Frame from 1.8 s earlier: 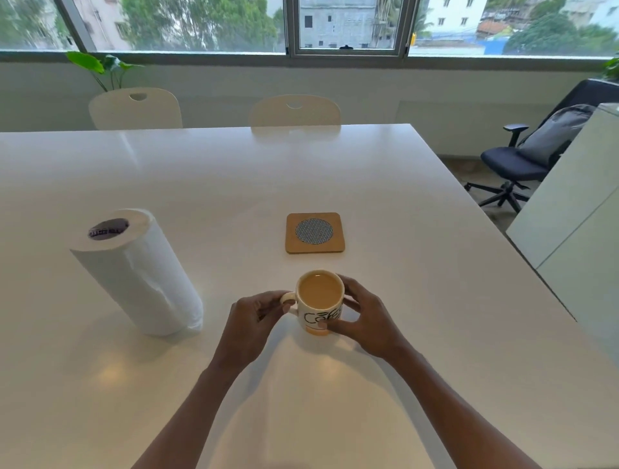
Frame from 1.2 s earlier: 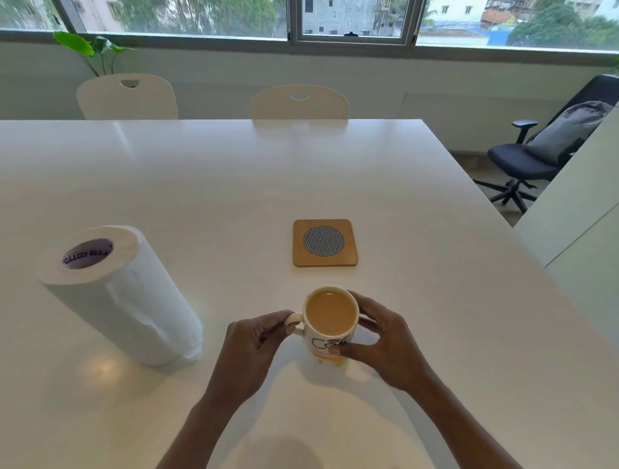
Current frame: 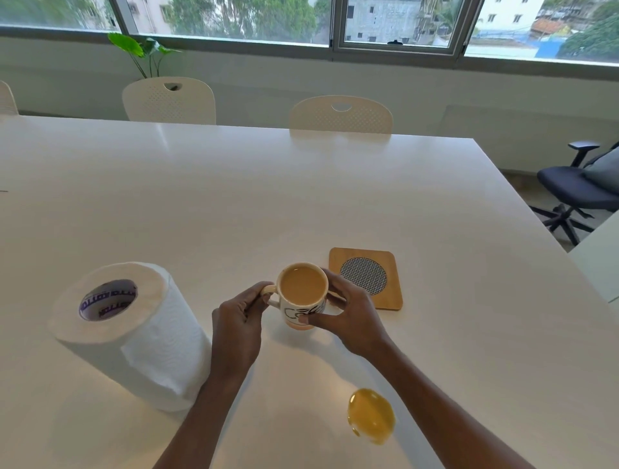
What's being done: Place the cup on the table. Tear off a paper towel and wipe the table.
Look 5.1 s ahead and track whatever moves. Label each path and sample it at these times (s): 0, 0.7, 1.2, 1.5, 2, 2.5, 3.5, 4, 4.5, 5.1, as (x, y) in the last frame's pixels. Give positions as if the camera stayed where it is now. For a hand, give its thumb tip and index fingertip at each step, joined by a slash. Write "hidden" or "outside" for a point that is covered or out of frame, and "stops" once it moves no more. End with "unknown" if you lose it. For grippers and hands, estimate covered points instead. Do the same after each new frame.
white paper towel sheet: hidden hidden hidden hidden hidden (184, 330) (227, 368) (266, 440) (318, 440) (352, 459)
white paper towel roll: (135, 336) (135, 336) (135, 336) (135, 336) (135, 336) (130, 358) (141, 375) (135, 379) (129, 379) (129, 379)
left hand: (266, 296)/(271, 283) (265, 298)/(267, 285) (262, 339)/(249, 294) (206, 441)/(211, 398) (65, 360)/(80, 318) (90, 358)/(67, 323) (164, 343)/(122, 352) (141, 335)/(110, 363) (169, 346)/(96, 367) (287, 427)/(252, 357)
right hand: (298, 319)/(309, 266) (299, 323)/(310, 271) (323, 317)/(349, 262) (227, 376)/(255, 288) (94, 408)/(181, 280) (199, 337)/(168, 346) (245, 352)/(240, 351) (284, 385)/(284, 418) (340, 379)/(342, 381) (356, 406)/(351, 384)

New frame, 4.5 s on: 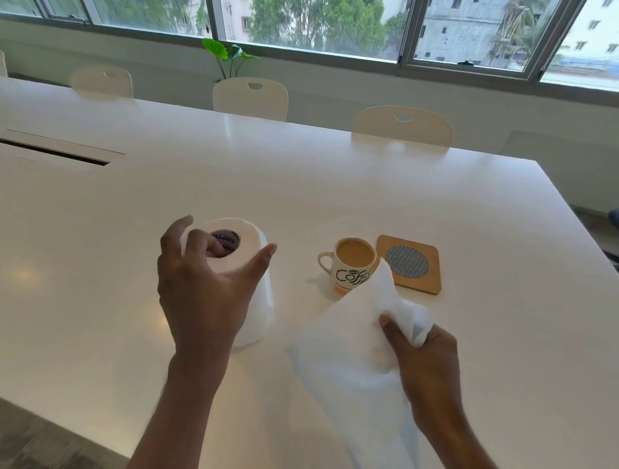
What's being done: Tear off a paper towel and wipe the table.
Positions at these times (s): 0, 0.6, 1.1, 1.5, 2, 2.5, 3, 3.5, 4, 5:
white paper towel sheet: (360, 358) (389, 364) (403, 360) (400, 363) (412, 371) (405, 336) (400, 347) (391, 358) (380, 367) (363, 388)
left hand: (274, 248)/(225, 254) (361, 294)/(339, 253) (375, 330)/(377, 327) (357, 337)/(367, 322) (381, 366)/(380, 331) (370, 334)/(396, 315) (373, 345)/(395, 325) (364, 361)/(382, 338) (360, 375)/(375, 344) (377, 398)/(380, 374)
right hand: (383, 316)/(385, 319) (399, 324)/(395, 315) (432, 355)/(428, 335) (455, 370)/(440, 354) (448, 376)/(450, 346) (444, 353)/(421, 318) (418, 373)/(407, 335) (398, 383)/(392, 341) (385, 393)/(383, 347) (390, 400)/(373, 365)

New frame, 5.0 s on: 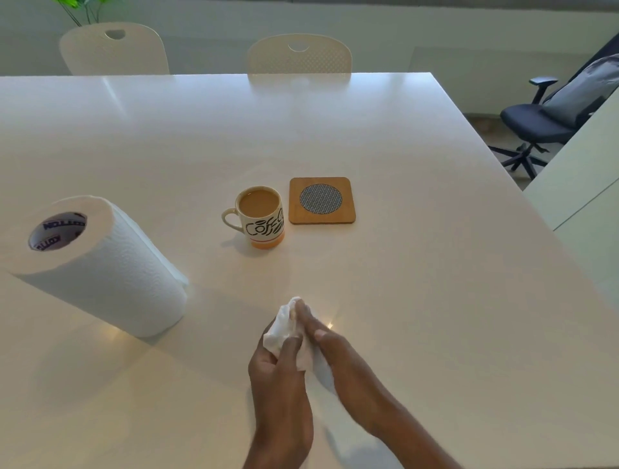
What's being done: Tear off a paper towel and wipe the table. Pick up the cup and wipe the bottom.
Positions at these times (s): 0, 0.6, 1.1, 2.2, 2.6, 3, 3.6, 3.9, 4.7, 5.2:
white paper towel sheet: (286, 331) (347, 278) (357, 302) (321, 343) (368, 291) (336, 328) (305, 265) (315, 255) (321, 251) (332, 246)
left hand: (300, 335)/(300, 312) (294, 282)/(288, 260) (246, 302)/(255, 279) (239, 307)/(253, 279) (238, 308)/(255, 278) (243, 307)/(255, 277) (227, 226)/(220, 208) (228, 210)/(235, 210) (229, 210)/(232, 227) (229, 210)/(229, 227)
right hand: (311, 333)/(294, 306) (357, 270)/(358, 270) (361, 338)/(346, 288) (360, 347)/(309, 347) (394, 317)/(354, 284) (340, 369)/(313, 325) (314, 263)/(300, 253) (316, 251)/(317, 246) (317, 260)/(316, 244) (334, 249)/(325, 230)

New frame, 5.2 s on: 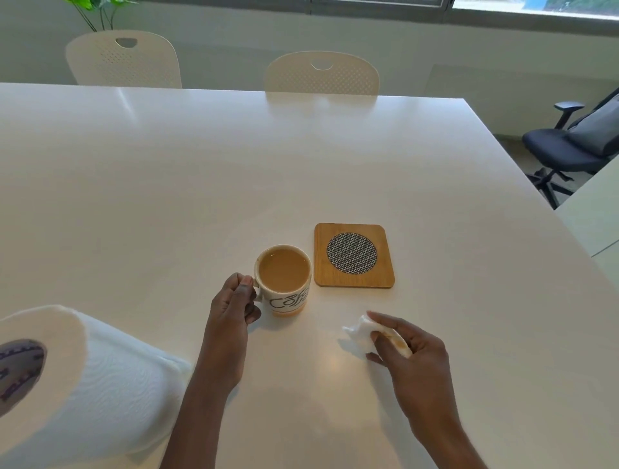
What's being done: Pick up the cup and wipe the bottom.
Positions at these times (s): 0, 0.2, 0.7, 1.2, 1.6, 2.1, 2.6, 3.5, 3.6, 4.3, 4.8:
white coffee mug with orange base: (284, 279) (277, 269) (257, 230) (251, 222) (256, 225) (254, 232) (259, 235) (281, 256) (291, 263) (317, 269) (311, 270)
white paper towel sheet: (374, 335) (363, 312) (321, 307) (290, 286) (271, 292) (300, 301) (284, 326) (328, 312) (336, 306) (335, 322) (292, 329)
left hand: (246, 280)/(245, 302) (239, 270)/(241, 290) (211, 230)/(218, 249) (200, 221)/(205, 242) (206, 225)/(214, 246) (207, 234)/(209, 257) (209, 238)/(212, 260) (222, 246)/(220, 283) (230, 250)/(228, 292) (255, 257)/(262, 300) (250, 258)/(257, 297)
right hand: (375, 335)/(367, 314) (371, 339)/(364, 308) (325, 352)/(316, 299) (292, 324)/(286, 276) (288, 322)/(262, 292) (317, 336)/(292, 303) (296, 380)/(278, 336) (338, 329)/(324, 293) (344, 323)/(333, 284) (343, 308)/(333, 269) (300, 312)/(279, 281)

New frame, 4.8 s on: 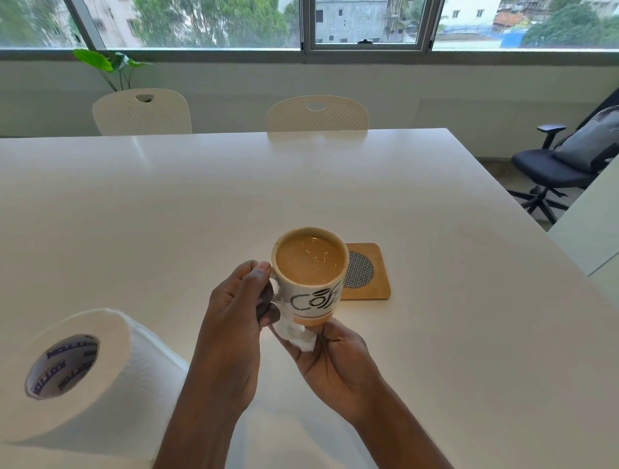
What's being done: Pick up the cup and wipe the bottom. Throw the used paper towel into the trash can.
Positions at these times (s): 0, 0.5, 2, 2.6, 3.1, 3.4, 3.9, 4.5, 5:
white coffee mug with orange base: (309, 276) (310, 281) (305, 306) (287, 303) stops
white paper towel sheet: (297, 334) (306, 351) (386, 295) (402, 323) (405, 323) (386, 342) (420, 384) outside outside
left hand: (259, 267)/(265, 297) (258, 271)/(266, 301) (260, 301)/(254, 329) (251, 303)/(242, 325) (248, 300)/(240, 321) (249, 300)/(255, 318) (274, 336)/(268, 311) outside outside
right hand: (303, 318)/(284, 292) (320, 353)/(296, 325) (399, 311)/(375, 283) (421, 332)/(397, 304) (429, 334)/(402, 303) (410, 348)/(392, 321) (434, 397)/(442, 366) outside outside

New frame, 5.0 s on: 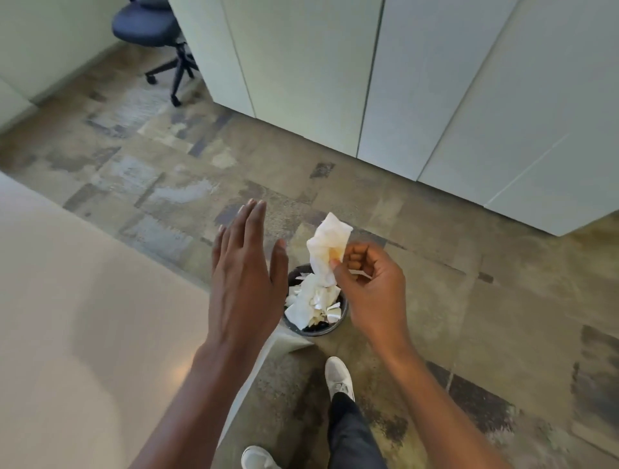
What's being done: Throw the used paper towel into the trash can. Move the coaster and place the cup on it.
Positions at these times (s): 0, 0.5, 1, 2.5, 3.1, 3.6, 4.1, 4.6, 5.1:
white paper towel sheet: (328, 248) (334, 282) (328, 281) hidden hidden hidden hidden hidden hidden
left hand: (279, 240)/(260, 204) (306, 252)/(295, 245) (302, 245)/(293, 231) outside outside outside outside outside outside
right hand: (335, 262)/(341, 255) (340, 281)/(340, 277) (338, 270)/(339, 265) outside outside outside outside outside outside

